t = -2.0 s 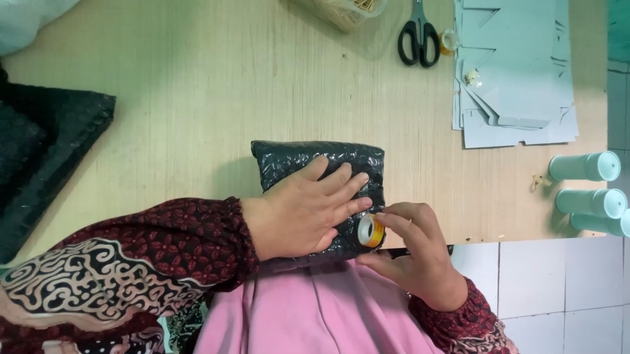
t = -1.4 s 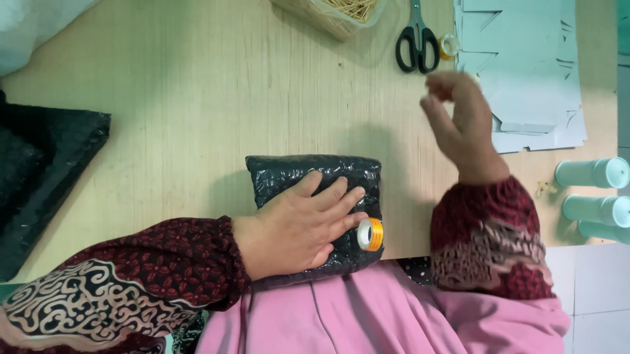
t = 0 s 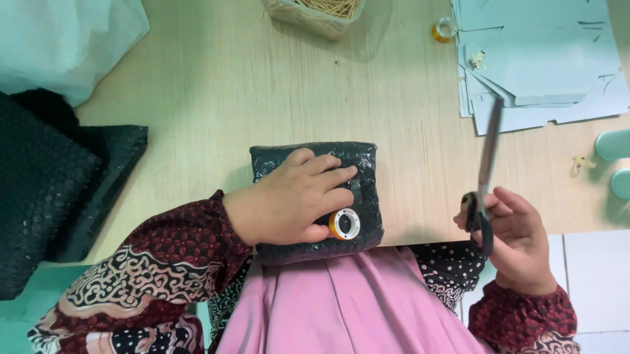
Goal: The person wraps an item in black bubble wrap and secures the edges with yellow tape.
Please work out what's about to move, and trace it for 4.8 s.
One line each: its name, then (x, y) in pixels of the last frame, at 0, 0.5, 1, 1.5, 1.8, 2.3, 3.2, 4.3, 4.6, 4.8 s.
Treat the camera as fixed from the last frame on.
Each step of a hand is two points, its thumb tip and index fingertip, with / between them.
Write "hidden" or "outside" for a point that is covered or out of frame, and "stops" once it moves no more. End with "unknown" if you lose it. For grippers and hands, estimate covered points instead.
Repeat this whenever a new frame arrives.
black bubble-wrapped package: (317, 202) (331, 198) (336, 200) (330, 202) (329, 201) (324, 203) (318, 201) (321, 195) stops
small yellow tape roll: (345, 224) (357, 227) (355, 213) (349, 202) (348, 203) (353, 197) (367, 170) (424, 157) (421, 177) (406, 180)
black-handled scissors: (482, 187) (474, 235) (449, 229) (438, 227) (464, 214) (450, 175) (443, 180) stops
left hand: (327, 230)/(341, 204) (360, 213)/(349, 221) (349, 206)/(362, 200) (346, 194)/(357, 187) (345, 196)/(357, 190) (349, 193)/(358, 184) (342, 284)/(352, 248) (342, 219)/(351, 205) (346, 215)/(349, 194) (346, 213)/(346, 187)
right hand: (476, 237)/(498, 193) (484, 251)/(499, 222) (473, 247)/(468, 220) (466, 247)/(457, 216) (482, 232)/(486, 205) (464, 209)/(473, 187) (362, 182)/(368, 183) (422, 178)/(432, 164) (421, 199)/(425, 188) (406, 200)/(411, 190)

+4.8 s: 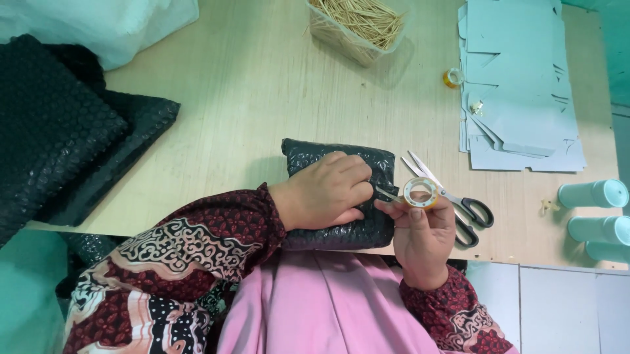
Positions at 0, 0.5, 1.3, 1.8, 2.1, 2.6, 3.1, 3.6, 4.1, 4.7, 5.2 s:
black bubble-wrapped package: (339, 196) (338, 194) (341, 199) (341, 200) (342, 201) (343, 199) (342, 198) (342, 199) (340, 201) (349, 205) (349, 205)
small yellow tape roll: (420, 193) (406, 183) (390, 182) (406, 180) (420, 193) (421, 233) (409, 255) (386, 256) (385, 236) (425, 197) (401, 169)
left hand: (359, 216)/(365, 191) (379, 199)/(376, 189) (377, 203)/(372, 201) (374, 202)/(370, 199) (372, 202)/(370, 198) (374, 190)/(363, 193) (371, 178)/(365, 180) (360, 159)/(363, 172) (384, 157)/(370, 163) (407, 132)/(405, 135) (398, 129)/(391, 128)
right hand: (418, 210)/(423, 201) (417, 191)/(410, 189) (390, 203)/(401, 161) (391, 186)/(412, 161) (397, 202)/(424, 184) (420, 242)/(420, 241) (384, 269)/(416, 263) (374, 265)/(386, 263) (371, 245)/(390, 248) (426, 203)/(428, 207) (462, 231)/(466, 206)

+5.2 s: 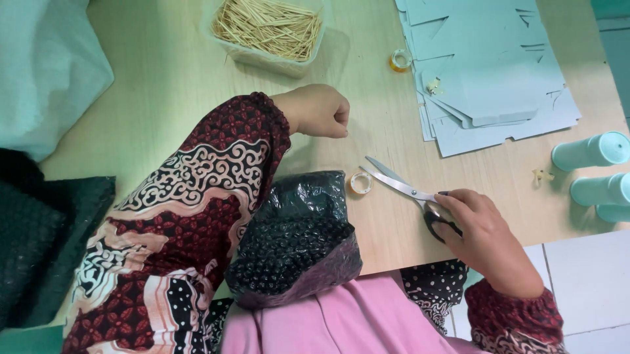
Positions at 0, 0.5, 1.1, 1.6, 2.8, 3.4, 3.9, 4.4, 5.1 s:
black bubble-wrapped package: (297, 236) (297, 236) (297, 236) (297, 236) (290, 233) (298, 238) (293, 231) (294, 223) (290, 223)
black-handled scissors: (419, 196) (443, 188) (405, 173) (397, 169) (440, 151) stops
left hand: (343, 132)/(336, 133) (345, 110)/(335, 112) (340, 99)/(332, 114) (338, 103)/(336, 117) (286, 209)/(300, 189) (313, 198)/(339, 205) (312, 224)/(304, 218) (295, 234)/(287, 225) (304, 223)/(312, 221)
right hand: (438, 226)/(436, 198) (462, 226)/(458, 194) (422, 201)/(427, 177) (417, 195)/(412, 178) (411, 215)/(414, 186) (334, 230)/(342, 228) (330, 216)/(337, 217) (336, 208)/(343, 214) (331, 203)/(340, 209)

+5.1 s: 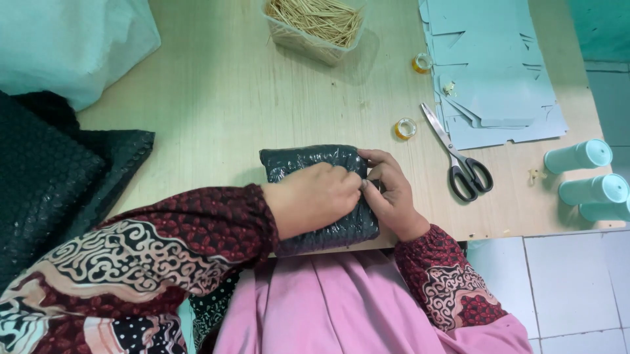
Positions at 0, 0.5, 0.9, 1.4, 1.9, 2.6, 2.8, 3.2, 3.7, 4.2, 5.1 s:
black bubble-wrapped package: (319, 200) (318, 201) (317, 203) (324, 207) (328, 206) (333, 203) (333, 200) (333, 192) (333, 192) (335, 195) (336, 197)
small yellow tape roll: (405, 129) (405, 129) (405, 129) (409, 127) (422, 117) (448, 134) (441, 153) (413, 193) (406, 194) (395, 182) (375, 175)
left hand: (341, 195)/(347, 194) (355, 199)/(349, 194) (354, 198)/(363, 188) (351, 195)/(365, 185) (350, 191)/(363, 183) (351, 197)/(361, 188) (359, 204)/(364, 189) (354, 201)/(362, 184) (361, 200)/(357, 188) (360, 198)/(356, 188) (357, 197)/(347, 193)
right hand: (364, 180)/(371, 187) (366, 177)/(373, 174) (371, 171)/(375, 162) (415, 135)/(426, 121) (422, 124)/(428, 111) (467, 139)/(462, 115) (460, 162)/(456, 134) (420, 211)/(438, 182) (404, 206)/(418, 190) (386, 187)/(397, 184) (373, 183)/(383, 188)

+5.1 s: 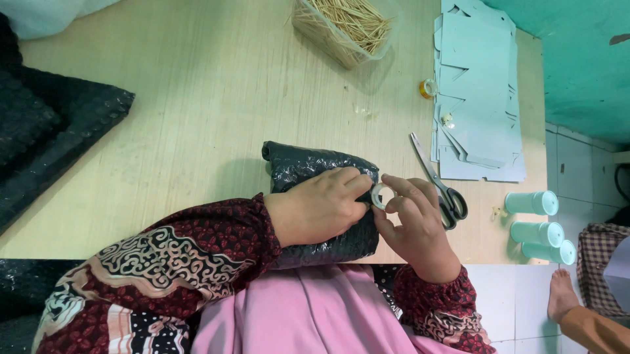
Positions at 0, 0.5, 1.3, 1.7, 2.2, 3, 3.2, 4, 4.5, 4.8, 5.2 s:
small yellow tape roll: (383, 196) (380, 197) (381, 197) (384, 207) (377, 219) (378, 220) (381, 222) (375, 236) (372, 235) stops
left hand: (356, 213)/(347, 208) (356, 213)/(357, 208) (350, 218)/(362, 206) (350, 218)/(359, 208) (351, 217)/(360, 207) (353, 215)/(358, 205) (353, 216)/(357, 205) (348, 216)/(355, 204) (343, 211)/(361, 198) (349, 208)/(359, 199) (340, 214)/(363, 193)
right hand: (378, 203)/(392, 212) (376, 206)/(389, 212) (368, 212)/(396, 186) (367, 217)/(383, 191) (374, 232)/(374, 203) (364, 231)/(382, 201) (368, 236)/(381, 203) (373, 254)/(371, 220) (372, 251)/(365, 219) (371, 251)/(363, 219) (366, 252)/(361, 218)

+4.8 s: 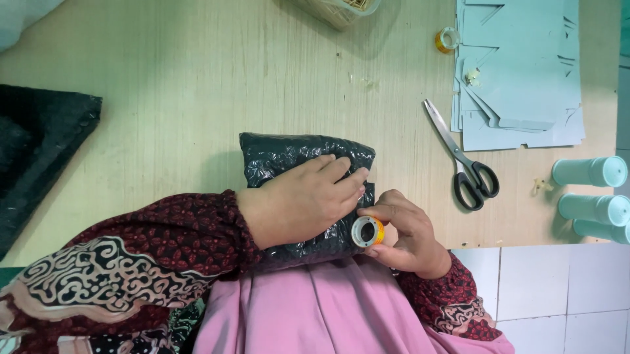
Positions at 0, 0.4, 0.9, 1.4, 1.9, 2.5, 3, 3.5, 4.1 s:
black bubble-wrapped package: (309, 200) (309, 201) (307, 200) (310, 204) (308, 203) (321, 213) (329, 216) (332, 214) (345, 213)
small yellow tape roll: (367, 231) (366, 230) (367, 230) (376, 233) (379, 241) (386, 244) (359, 226) (360, 228) (365, 225)
black-handled scissors: (459, 156) (459, 156) (459, 156) (459, 156) (459, 156) (459, 156) (456, 157) (450, 156) (432, 225)
left hand: (342, 201)/(354, 189) (335, 207)/(360, 182) (328, 204)/(365, 191) (343, 209)/(360, 200) (334, 204)/(359, 198) (394, 268)/(392, 250) (358, 234)/(375, 207) (350, 230)/(379, 210) (363, 230)/(385, 208)
right hand: (367, 250)/(361, 212) (362, 250)/(359, 210) (352, 246)/(362, 208) (361, 253)/(366, 215) (372, 260)/(367, 222) (371, 262)/(366, 240) (469, 196)/(476, 175) (474, 192)/(472, 171) (473, 249)/(482, 221)

